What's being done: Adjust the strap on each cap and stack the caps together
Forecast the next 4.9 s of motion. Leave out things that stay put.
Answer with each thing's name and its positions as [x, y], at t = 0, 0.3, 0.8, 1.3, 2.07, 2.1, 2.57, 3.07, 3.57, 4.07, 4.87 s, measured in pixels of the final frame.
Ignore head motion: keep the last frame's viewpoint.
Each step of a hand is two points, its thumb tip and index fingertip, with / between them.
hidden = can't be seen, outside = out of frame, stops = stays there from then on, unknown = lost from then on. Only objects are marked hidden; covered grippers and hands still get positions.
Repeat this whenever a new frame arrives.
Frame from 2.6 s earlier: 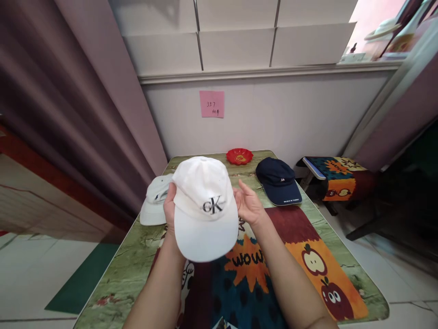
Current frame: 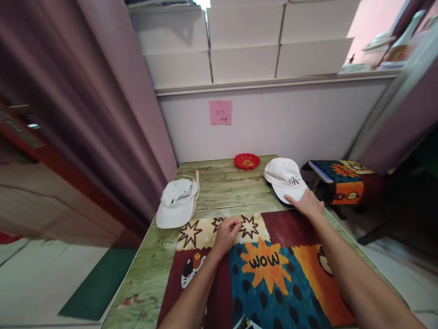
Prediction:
white cap with polo logo: [177, 201] [177, 201] [177, 201] [181, 196] [237, 192] [238, 194] [238, 204] [238, 188] [240, 204] stops
left hand: [241, 225]/[243, 227] [216, 211]/[217, 208] [182, 189]/[176, 190] [176, 183]/[175, 185] [208, 180]/[215, 184] [205, 181]/[216, 186] [203, 189]/[217, 177] [216, 175]/[221, 176] [225, 190]/[223, 192] [225, 194]/[228, 191] [229, 187]/[228, 187]
right hand: [286, 195]/[305, 189] [260, 184]/[268, 175] [248, 177]/[247, 180] [244, 177]/[242, 180] [248, 172]/[232, 175] [250, 171]/[233, 174] [258, 172]/[240, 168] [258, 173]/[253, 172] [253, 190]/[247, 190] [251, 181]/[249, 183] [231, 187]/[233, 187]

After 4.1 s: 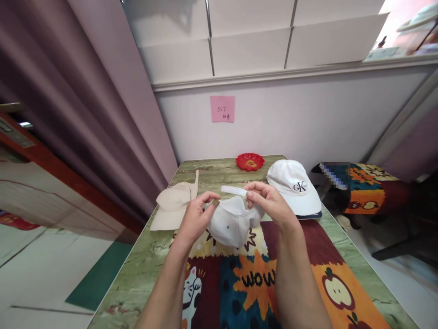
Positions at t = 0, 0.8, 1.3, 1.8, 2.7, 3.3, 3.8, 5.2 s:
white cap with polo logo: [232, 221] [232, 220] [225, 210] [225, 211] [225, 210] [226, 211] stops
left hand: [217, 204]/[221, 201] [223, 196]/[221, 196] [218, 194]/[213, 196] [214, 197]/[210, 197] [219, 196]/[214, 197] [221, 198]/[215, 198] stops
right hand: [246, 193]/[245, 194] [225, 196]/[228, 195] [228, 187]/[223, 192] [227, 193]/[227, 198] [227, 195]/[228, 201] [227, 195]/[227, 201] [226, 198]/[226, 203] [234, 205]/[234, 205]

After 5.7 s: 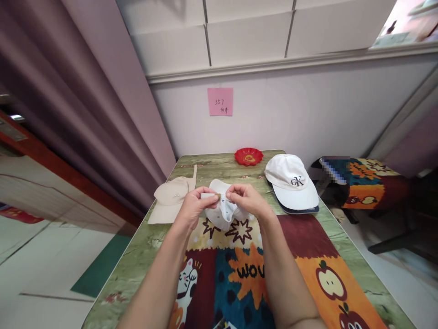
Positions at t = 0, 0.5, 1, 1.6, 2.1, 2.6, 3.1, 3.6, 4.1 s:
white cap with polo logo: [224, 207] [221, 206] [222, 206] [221, 206] [222, 205] [219, 198] [216, 214] [210, 230] [198, 205]
left hand: [221, 197]/[216, 195] [217, 198]/[217, 199] [219, 197]/[223, 197] [220, 195]/[220, 198] [219, 194]/[219, 197] [205, 167]/[207, 170] [184, 193]/[201, 190] unknown
right hand: [227, 196]/[227, 200] [223, 198]/[224, 202] [224, 196]/[226, 199] [225, 192]/[226, 195] [224, 191]/[227, 195] [238, 191]/[234, 192] [237, 173]/[226, 178] [232, 183]/[228, 182] [235, 215]/[231, 209]

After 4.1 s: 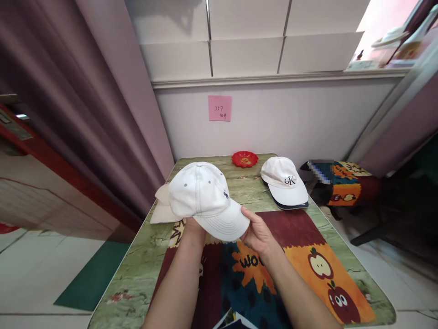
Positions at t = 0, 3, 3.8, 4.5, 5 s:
white cap with polo logo: [207, 200] [278, 171] stops
beige cap: [162, 203] [180, 200] [223, 196] [218, 194] [219, 201]
right hand: [240, 209]/[235, 205] [277, 200]/[280, 202] [233, 183]/[228, 178] [250, 177]/[246, 180] [241, 178]/[238, 180]

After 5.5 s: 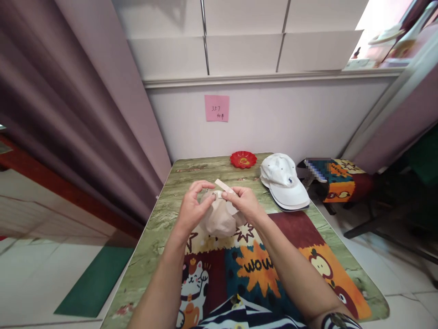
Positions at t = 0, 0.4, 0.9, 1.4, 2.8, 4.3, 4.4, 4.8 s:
left hand: [217, 195]/[215, 190] [222, 197]/[215, 199] [212, 195]/[208, 196] [216, 198]/[212, 198] [220, 203]/[216, 205] stops
right hand: [222, 194]/[225, 199] [216, 196]/[219, 200] [233, 188]/[229, 189] [226, 197]/[226, 202] [227, 203]/[225, 206] stops

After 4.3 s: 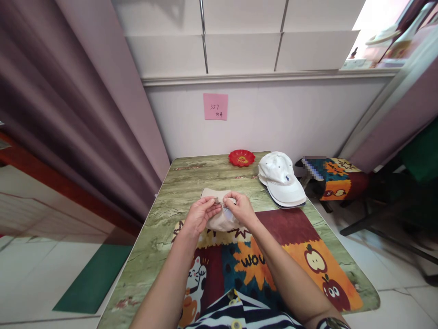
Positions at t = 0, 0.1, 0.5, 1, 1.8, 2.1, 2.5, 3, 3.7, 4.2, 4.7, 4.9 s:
left hand: [216, 200]/[215, 199] [217, 200]/[215, 199] [217, 200]/[216, 200] [219, 201]/[217, 200] [220, 201]/[219, 200] [220, 202]/[218, 202] [218, 201]/[216, 200] [219, 202]/[217, 201] [220, 202]/[218, 200] [222, 206]/[220, 203] [223, 208]/[219, 206] [223, 209]/[219, 207]
right hand: [225, 200]/[224, 202] [225, 200]/[224, 202] [227, 201]/[224, 204] [225, 200]/[224, 203] [231, 201]/[230, 203] [230, 203]/[227, 206] [229, 201]/[229, 203] [231, 202]/[230, 206] [230, 204]/[229, 208] [231, 205]/[229, 208] [226, 209]/[227, 205] [223, 212]/[222, 203]

